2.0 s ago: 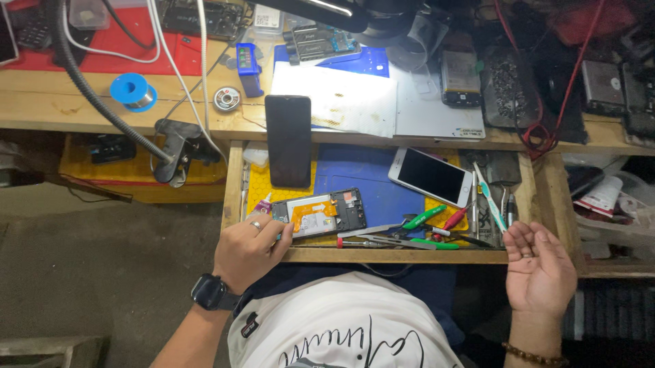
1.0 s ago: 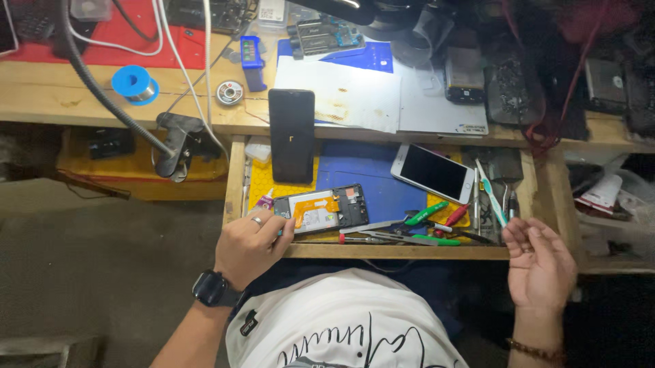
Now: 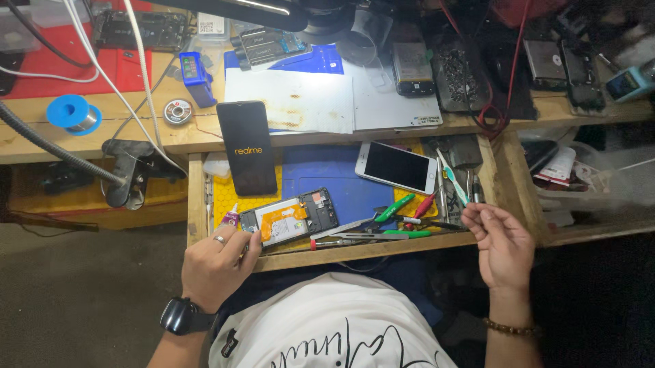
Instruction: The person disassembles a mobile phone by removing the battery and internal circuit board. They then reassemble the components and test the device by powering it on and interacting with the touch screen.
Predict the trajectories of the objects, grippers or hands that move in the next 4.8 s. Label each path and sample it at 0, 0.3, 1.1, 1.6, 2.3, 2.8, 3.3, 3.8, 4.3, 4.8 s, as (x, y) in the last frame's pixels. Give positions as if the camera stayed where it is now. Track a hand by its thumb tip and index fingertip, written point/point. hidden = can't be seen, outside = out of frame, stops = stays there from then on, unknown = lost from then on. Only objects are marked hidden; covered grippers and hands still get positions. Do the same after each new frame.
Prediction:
dark circuit board with silver shields: hidden hidden hidden hidden (321, 168) (315, 159) (327, 118) (299, 95) (297, 96) (295, 99)
blue C-shaped circuit board: hidden hidden (477, 217) (345, 193) hidden hidden (316, 160) (315, 164) (321, 152) (317, 147)
left hand: (256, 236)/(247, 243) (255, 236)/(246, 243) (259, 231)/(250, 238) (300, 196)/(320, 187) (305, 149)/(333, 136) (302, 146)/(325, 129) (318, 158)/(329, 147) (326, 166)/(322, 161) (330, 163)/(321, 154) (330, 161)/(319, 152)
right hand: (487, 213)/(480, 207) (491, 216)/(487, 198) (502, 210)/(484, 199) (347, 199)/(340, 183) (326, 194)/(336, 136) (314, 186)/(330, 134) (329, 145)/(338, 101) (311, 119)/(309, 86) (304, 121)/(305, 78) (302, 124)/(305, 76)

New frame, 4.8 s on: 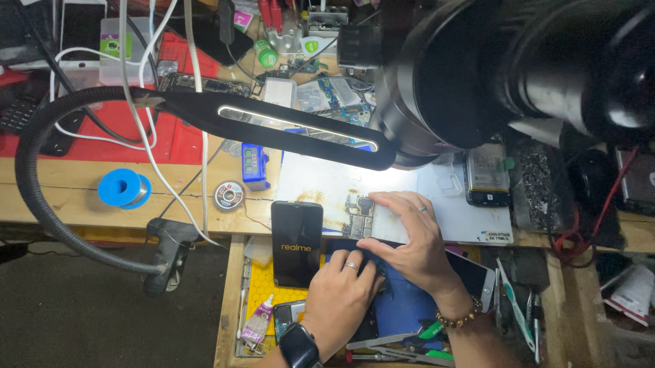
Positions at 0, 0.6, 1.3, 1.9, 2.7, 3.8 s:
dark circuit board with silver shields: (358, 217) (362, 217) (362, 216) (389, 189) (392, 187) (384, 193)
left hand: (382, 282)/(371, 268) (343, 267)/(354, 238) (345, 262)/(357, 232) (342, 277)/(359, 251) (320, 336)/(331, 323) (298, 343)/(297, 335)
right hand: (360, 243)/(375, 198) (361, 244)/(379, 200) (364, 248)/(369, 208) (412, 197)/(407, 188) (400, 208)/(402, 188) (374, 221)/(374, 202)

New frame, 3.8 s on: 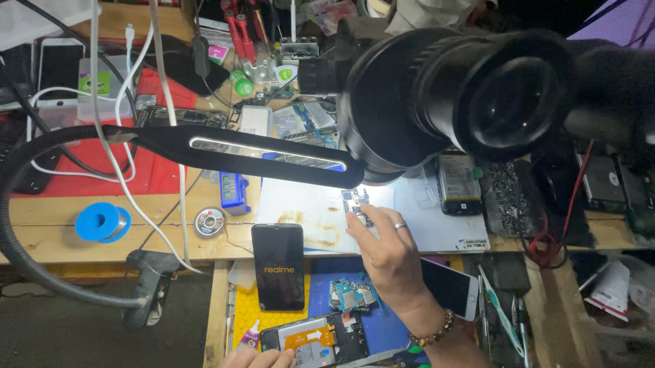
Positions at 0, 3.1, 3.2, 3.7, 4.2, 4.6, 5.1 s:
dark circuit board with silver shields: (357, 204) (427, 170) (428, 185) (391, 210) (409, 222) stops
blue C-shaped circuit board: (352, 294) (352, 294) (352, 294) (352, 294) (352, 294) (343, 301) (343, 310)
left hand: (290, 363)/(288, 354) (311, 315)/(311, 313) (313, 317)/(313, 314) (291, 352)/(290, 349) (282, 366)/(279, 356) (286, 360)/(281, 350) (333, 334)/(329, 313)
right hand: (351, 232)/(349, 214) (410, 200)/(410, 186) (411, 205)/(414, 191) (395, 234)/(400, 221) (411, 247)/(418, 234) (361, 316)/(358, 290) (367, 320)/(367, 306)

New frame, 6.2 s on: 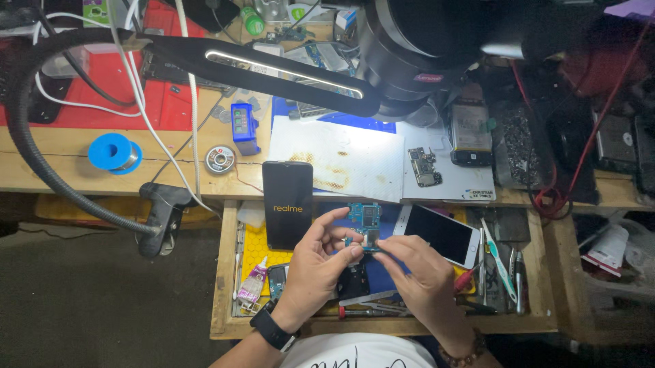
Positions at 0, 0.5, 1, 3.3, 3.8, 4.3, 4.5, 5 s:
blue C-shaped circuit board: (364, 224) (365, 208) (359, 157) (379, 147) (379, 146) (381, 145) (379, 144) (376, 149)
left hand: (357, 249)/(347, 210) (360, 242)/(343, 200) (310, 299)/(311, 286) unknown
right hand: (376, 257)/(383, 244) (381, 236)/(381, 223) (374, 179)/(373, 169) (398, 172)/(394, 158) (399, 172)/(393, 158) (399, 171)/(392, 159) (398, 173)/(391, 160) (390, 176)/(386, 168)

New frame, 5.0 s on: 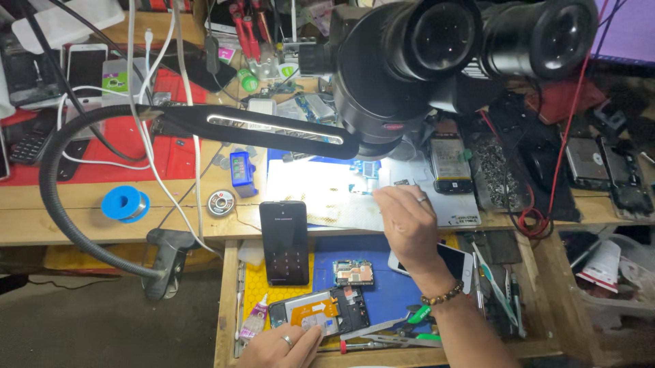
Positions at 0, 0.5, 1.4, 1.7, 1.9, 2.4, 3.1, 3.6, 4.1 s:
left hand: (315, 338)/(315, 327) (309, 341)/(309, 328) (266, 283)/(252, 248) (261, 279)/(253, 245) (269, 281)/(255, 247) (278, 286)/(259, 246) stops
right hand: (380, 200)/(375, 193) (392, 205)/(395, 191) (312, 293)/(281, 274) (313, 288)/(283, 266) (306, 276)/(276, 251) (312, 283)/(282, 258) (323, 292)/(292, 271) (327, 284)/(297, 257) (328, 289)/(298, 268)

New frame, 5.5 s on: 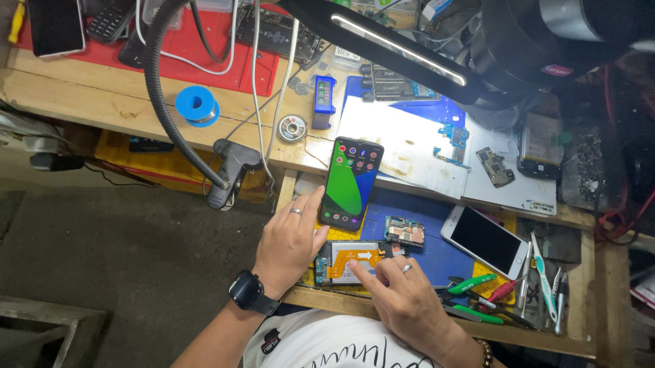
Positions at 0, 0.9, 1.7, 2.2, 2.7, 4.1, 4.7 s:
right hand: (373, 288)/(355, 262) (402, 198)/(386, 161) (378, 229)/(353, 200) (377, 212)/(355, 185) (376, 226)/(353, 198) (357, 251)/(335, 229) (360, 258)/(341, 240)

